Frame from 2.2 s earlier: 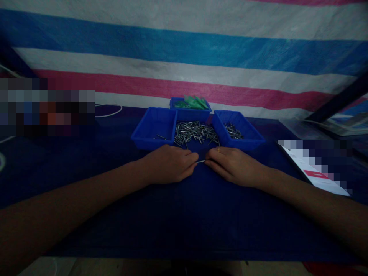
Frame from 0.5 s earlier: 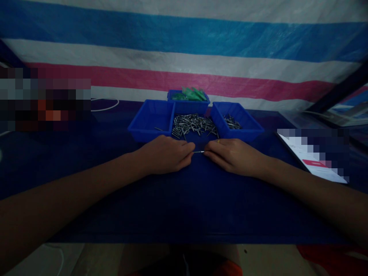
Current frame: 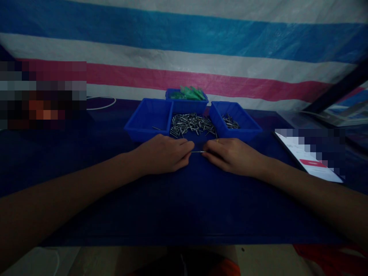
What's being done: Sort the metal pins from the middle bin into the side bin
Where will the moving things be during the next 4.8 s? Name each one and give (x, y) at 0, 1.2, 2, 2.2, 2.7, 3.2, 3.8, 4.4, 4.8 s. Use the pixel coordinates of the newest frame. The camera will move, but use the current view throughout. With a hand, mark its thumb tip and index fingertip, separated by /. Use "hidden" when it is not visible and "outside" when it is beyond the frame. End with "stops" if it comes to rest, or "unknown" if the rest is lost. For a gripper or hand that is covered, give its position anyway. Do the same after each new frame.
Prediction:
left hand: (188, 155)/(184, 155) (192, 163)/(196, 160) (188, 154)/(188, 153) (191, 154)/(189, 152) (188, 154)/(183, 154) stops
right hand: (204, 156)/(209, 157) (203, 161)/(206, 160) (203, 163)/(200, 156) (203, 160)/(201, 154) (205, 155)/(206, 154) (205, 154)/(208, 156) stops

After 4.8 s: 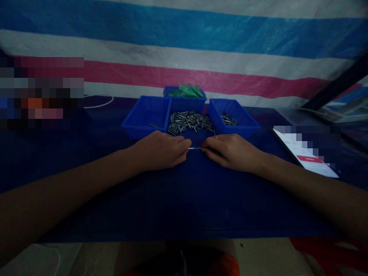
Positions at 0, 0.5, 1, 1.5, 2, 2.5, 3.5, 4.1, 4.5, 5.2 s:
thin silver metal pin: (195, 148) (195, 149) (195, 147) (196, 148) (196, 146) (195, 147) (197, 149) (198, 142) (202, 143) (205, 144)
left hand: (185, 153)/(181, 151) (185, 151)/(184, 148) (185, 150)/(182, 149) (186, 151)/(181, 149) (186, 151)/(180, 149) (186, 152)/(180, 149) (190, 154)/(187, 152) (189, 156)/(195, 150) (188, 158)/(194, 154) (188, 158)/(202, 151)
right hand: (204, 152)/(207, 153) (204, 152)/(207, 154) (204, 150)/(208, 152) (204, 151)/(207, 153) (203, 151)/(206, 153) (203, 151)/(207, 153) (203, 151)/(207, 154) (204, 150)/(207, 153) (204, 151)/(207, 153) (206, 150)/(201, 148)

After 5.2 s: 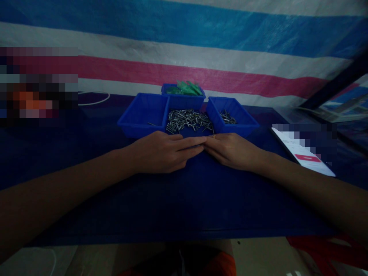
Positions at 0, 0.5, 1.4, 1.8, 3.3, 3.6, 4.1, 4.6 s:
thin silver metal pin: (204, 143) (197, 144) (199, 143) (200, 143) (199, 143) (199, 143) (195, 144) (195, 145)
left hand: (186, 157)/(200, 150) (186, 156)/(191, 150) (186, 155)/(197, 150) (185, 156)/(199, 148) (185, 156)/(200, 148) (186, 155)/(200, 148) (186, 156)/(189, 152) (186, 156)/(193, 150)

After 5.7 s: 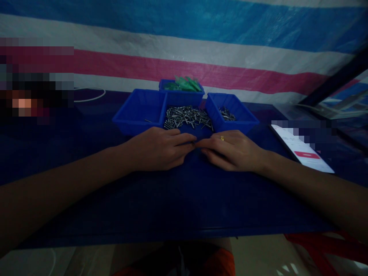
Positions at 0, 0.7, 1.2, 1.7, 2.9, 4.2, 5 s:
left hand: (184, 154)/(192, 147) (185, 154)/(192, 147) (185, 154)/(190, 148) (185, 154)/(189, 148) (185, 150)/(189, 149) (181, 138)/(176, 139) (181, 145)/(176, 142)
right hand: (206, 151)/(197, 147) (206, 152)/(193, 143) (205, 151)/(193, 141) (204, 152)/(193, 143) (202, 149)/(197, 143) (201, 150)/(198, 147) (223, 113)/(227, 81)

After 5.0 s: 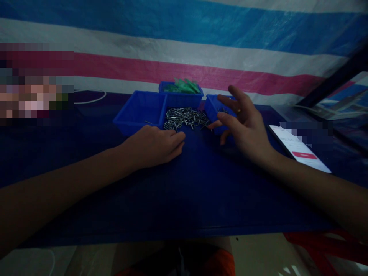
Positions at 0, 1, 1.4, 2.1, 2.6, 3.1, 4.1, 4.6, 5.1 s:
thin silver metal pin: hidden hidden hidden hidden hidden (199, 136) (192, 142) (191, 146) (191, 147)
right hand: (221, 115)/(225, 84) (202, 142)/(199, 133) (203, 141)/(200, 132) (202, 142)/(201, 131) (203, 141)/(200, 133) (204, 143)/(198, 136) (204, 149)/(192, 147) (205, 155)/(193, 153) (205, 156)/(195, 154)

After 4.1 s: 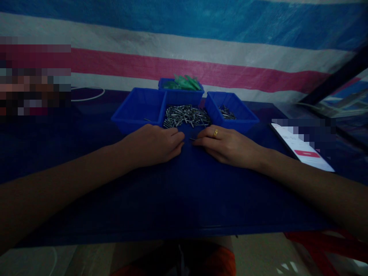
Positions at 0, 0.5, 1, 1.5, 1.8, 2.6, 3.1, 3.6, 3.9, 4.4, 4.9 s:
thin silver metal pin: (193, 140) (191, 144) (191, 145) (191, 146) (191, 146) (189, 148) (192, 148) (193, 143) stops
right hand: (204, 147)/(193, 145) (205, 153)/(193, 152) (206, 154)/(195, 153) (205, 153)/(194, 153) (205, 154)/(194, 153) (203, 156)/(193, 153) (205, 155)/(195, 152) (201, 148)/(200, 146) stops

